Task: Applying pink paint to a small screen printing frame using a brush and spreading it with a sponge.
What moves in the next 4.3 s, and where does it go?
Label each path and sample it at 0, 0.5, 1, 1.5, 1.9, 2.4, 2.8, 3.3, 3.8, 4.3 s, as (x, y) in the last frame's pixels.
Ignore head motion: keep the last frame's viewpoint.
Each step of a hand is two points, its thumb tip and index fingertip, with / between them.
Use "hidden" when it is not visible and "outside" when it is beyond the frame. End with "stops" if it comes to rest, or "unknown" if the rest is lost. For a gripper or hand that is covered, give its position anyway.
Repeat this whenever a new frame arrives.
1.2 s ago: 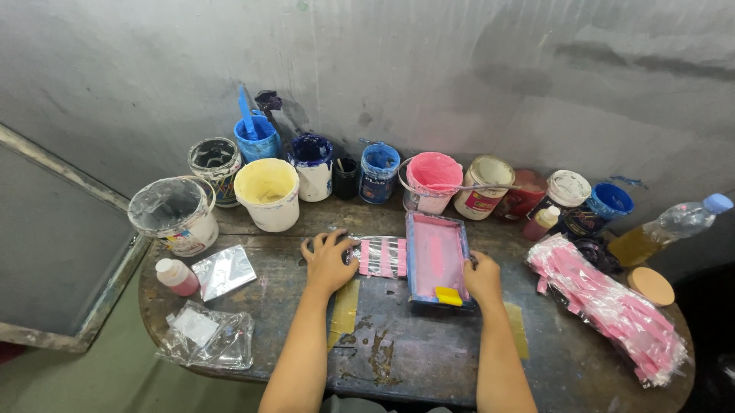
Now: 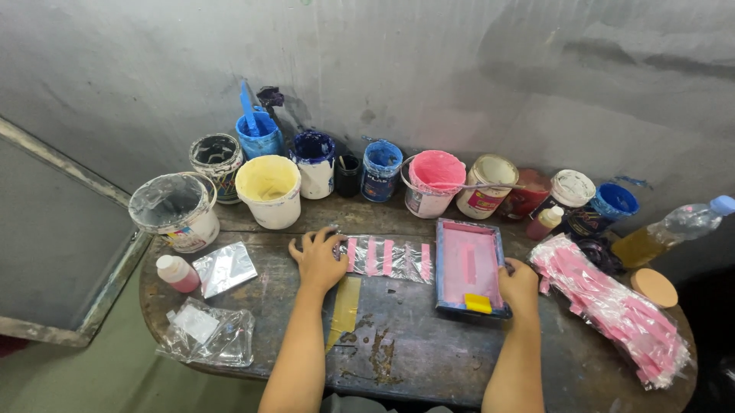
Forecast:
small screen printing frame with pink mesh and yellow squeegee: (470, 267) (462, 266) (458, 266) (461, 267) (468, 266) (461, 267) (483, 267) (494, 267) (510, 268) (472, 265)
right hand: (503, 267)/(504, 261) (491, 267)/(492, 260) (488, 267)/(489, 260) (492, 267)/(495, 260) (501, 269)/(502, 262) (492, 269)/(493, 262) (515, 269)/(518, 263) (526, 271)/(531, 265) (545, 276)/(550, 271) (504, 268)/(506, 260)

